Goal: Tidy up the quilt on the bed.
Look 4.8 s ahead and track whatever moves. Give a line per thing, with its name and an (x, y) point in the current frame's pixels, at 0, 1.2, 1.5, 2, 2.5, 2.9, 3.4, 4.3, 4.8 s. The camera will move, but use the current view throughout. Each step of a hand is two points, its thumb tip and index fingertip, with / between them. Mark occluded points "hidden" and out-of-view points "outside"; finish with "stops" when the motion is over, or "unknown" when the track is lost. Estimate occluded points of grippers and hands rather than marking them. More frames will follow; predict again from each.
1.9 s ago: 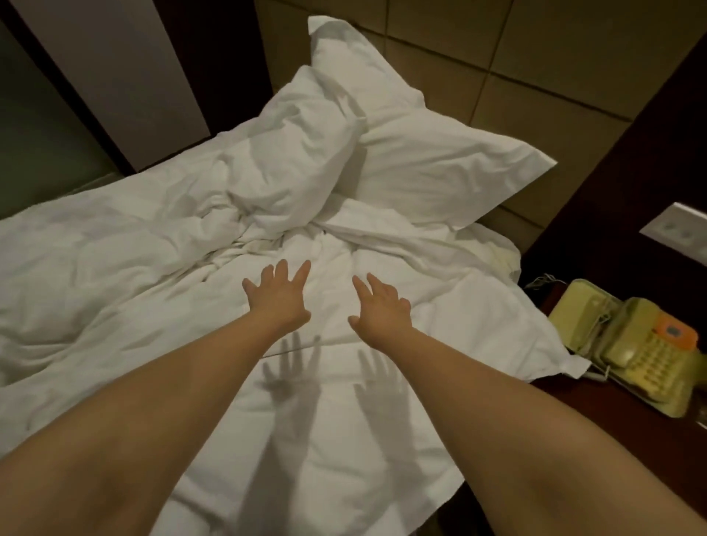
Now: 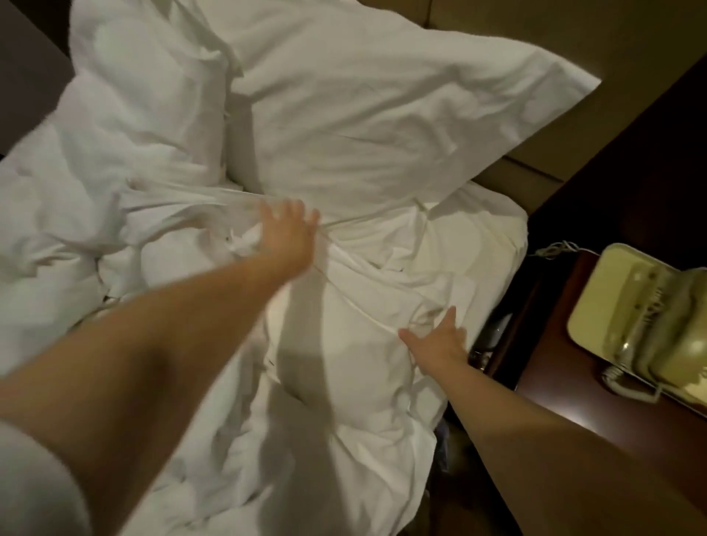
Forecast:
white quilt: (144, 365) outside outside outside outside outside hidden outside outside
left hand: (303, 237)/(307, 219) (317, 507)/(304, 454) outside outside outside outside outside outside outside
right hand: (396, 327)/(453, 307) (361, 500)/(390, 458) outside outside outside outside outside outside outside

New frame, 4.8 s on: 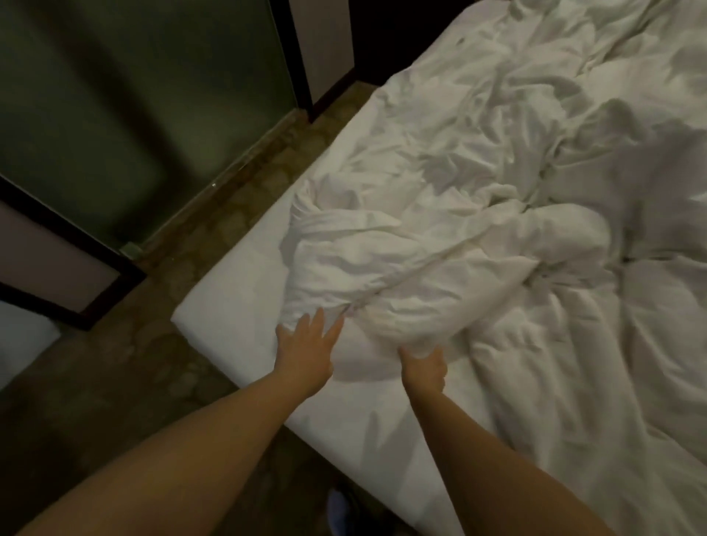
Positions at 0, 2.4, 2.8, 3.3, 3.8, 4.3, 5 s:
white quilt: (552, 188) (127, 115) (52, 106) (61, 118) outside (96, 85) (593, 240)
left hand: (331, 352)/(339, 309) (65, 189)/(85, 195) unknown
right hand: (400, 343)/(432, 345) (80, 237)/(104, 269) (42, 185)/(68, 195) (23, 215)/(48, 220) outside/(46, 181) (38, 247)/(15, 345) (268, 114)/(301, 105)

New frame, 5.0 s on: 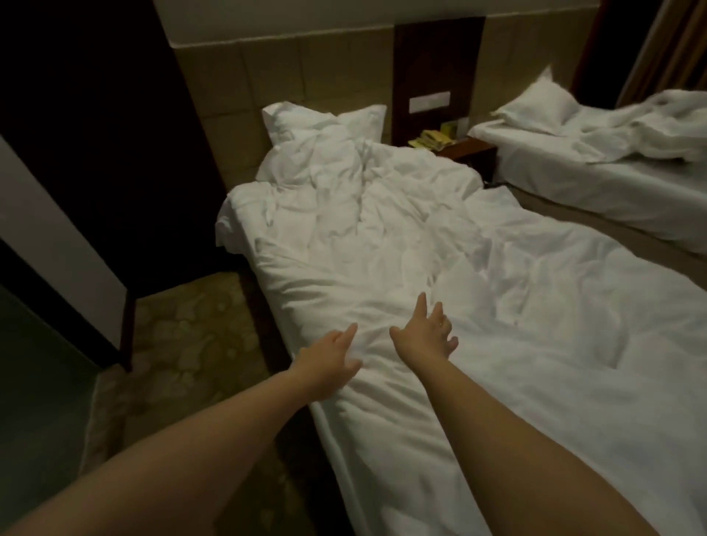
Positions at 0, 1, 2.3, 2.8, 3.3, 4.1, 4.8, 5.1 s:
white quilt: (453, 276) (453, 276) (453, 276) (311, 136) (245, 132) (206, 128) (219, 149) (193, 142)
left hand: (364, 352)/(355, 314) (207, 220)/(208, 193) (276, 160)/(279, 148) (274, 152)/(276, 158) (226, 134)/(223, 140) (188, 124)/(197, 117) (190, 168)/(202, 169) (162, 161)/(161, 157)
right hand: (397, 325)/(425, 293) (234, 218)/(262, 203) (275, 166)/(294, 163) (267, 157)/(288, 154) (213, 146)/(241, 145) (199, 150)/(193, 150) (174, 182)/(198, 177) (188, 189)/(194, 176)

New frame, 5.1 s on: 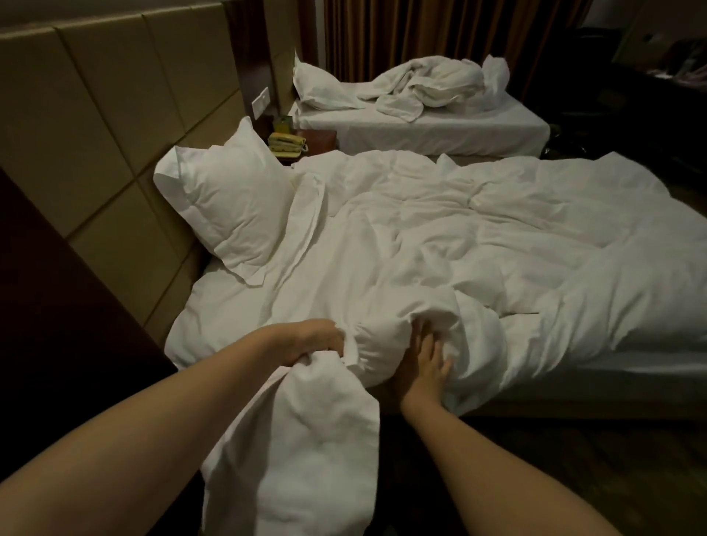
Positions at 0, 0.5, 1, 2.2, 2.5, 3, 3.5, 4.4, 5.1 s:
white quilt: (464, 249) (474, 278) (479, 273) (508, 260) (495, 269) (500, 295) (502, 254) (467, 199) (485, 249)
left hand: (334, 360)/(335, 353) (327, 483)/(317, 479) (388, 389)/(376, 335) (396, 327)/(392, 315) (383, 412)/(374, 405) (361, 497)/(364, 498) (349, 324)/(349, 320) (341, 203)/(337, 205) (423, 144)/(417, 122)
right hand: (392, 359)/(424, 319) (425, 495)/(417, 471) (427, 392)/(427, 394) (427, 390)/(451, 329) (446, 400)/(442, 362) (471, 507)/(460, 476) (506, 328)/(498, 323) (492, 199)/(494, 205) (458, 141)/(455, 123)

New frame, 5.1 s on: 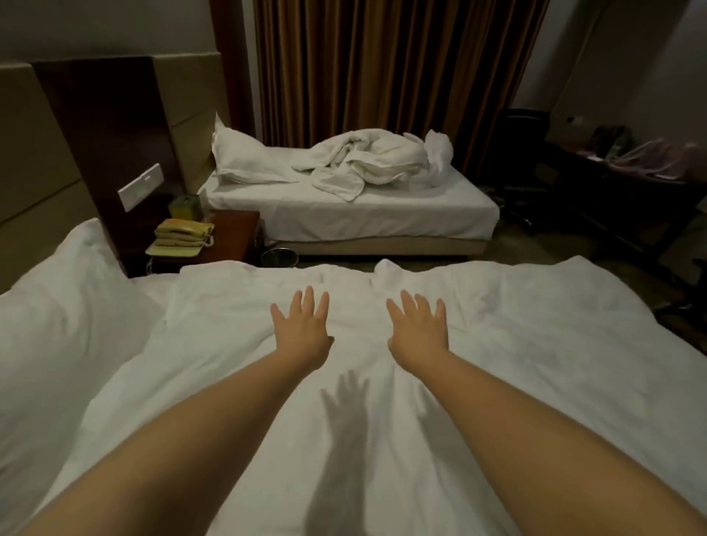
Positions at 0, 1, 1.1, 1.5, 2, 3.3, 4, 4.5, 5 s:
white quilt: (442, 376) (442, 376) (442, 376) (442, 376) (442, 376) (627, 352) (630, 244) (589, 234) (562, 247)
left hand: (336, 332)/(325, 288) outside outside outside outside (655, 344)/(633, 344) (604, 240)/(602, 242) (592, 252)/(589, 255) (581, 267)/(567, 272)
right hand: (398, 330)/(392, 293) outside outside outside outside (647, 340)/(624, 338) (602, 234)/(599, 239) (598, 250)/(600, 256) (587, 266)/(590, 274)

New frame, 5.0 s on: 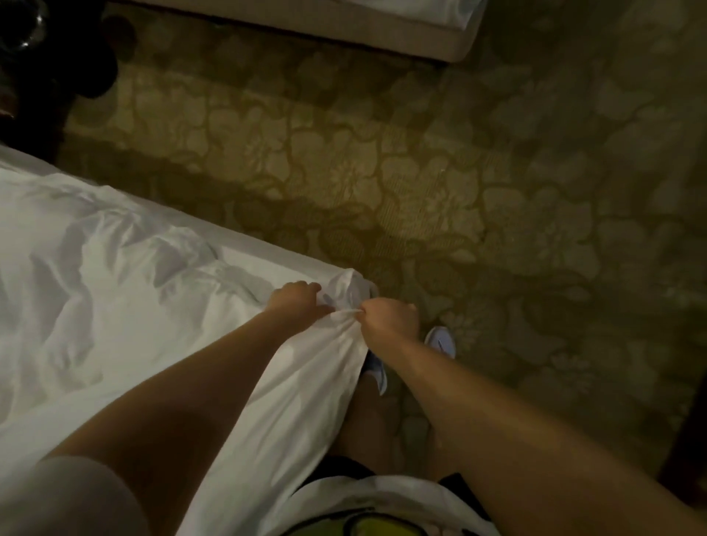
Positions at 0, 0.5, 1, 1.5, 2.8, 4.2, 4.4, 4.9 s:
white quilt: (77, 309) (118, 286) (105, 287) (110, 297) (62, 351) outside outside outside
left hand: (335, 301)/(316, 287) (350, 299)/(340, 278) (329, 317)/(322, 312) (346, 317)/(333, 304) (361, 328)/(361, 333) outside/(293, 489) (379, 479)/(342, 457) (344, 489)/(339, 472)
right hand: (361, 307)/(365, 320) (364, 300)/(364, 313) (368, 315)/(364, 324) (358, 326)/(362, 345) (328, 343)/(346, 333) (422, 314)/(430, 320) (413, 378)/(406, 353) (389, 393)/(393, 409)

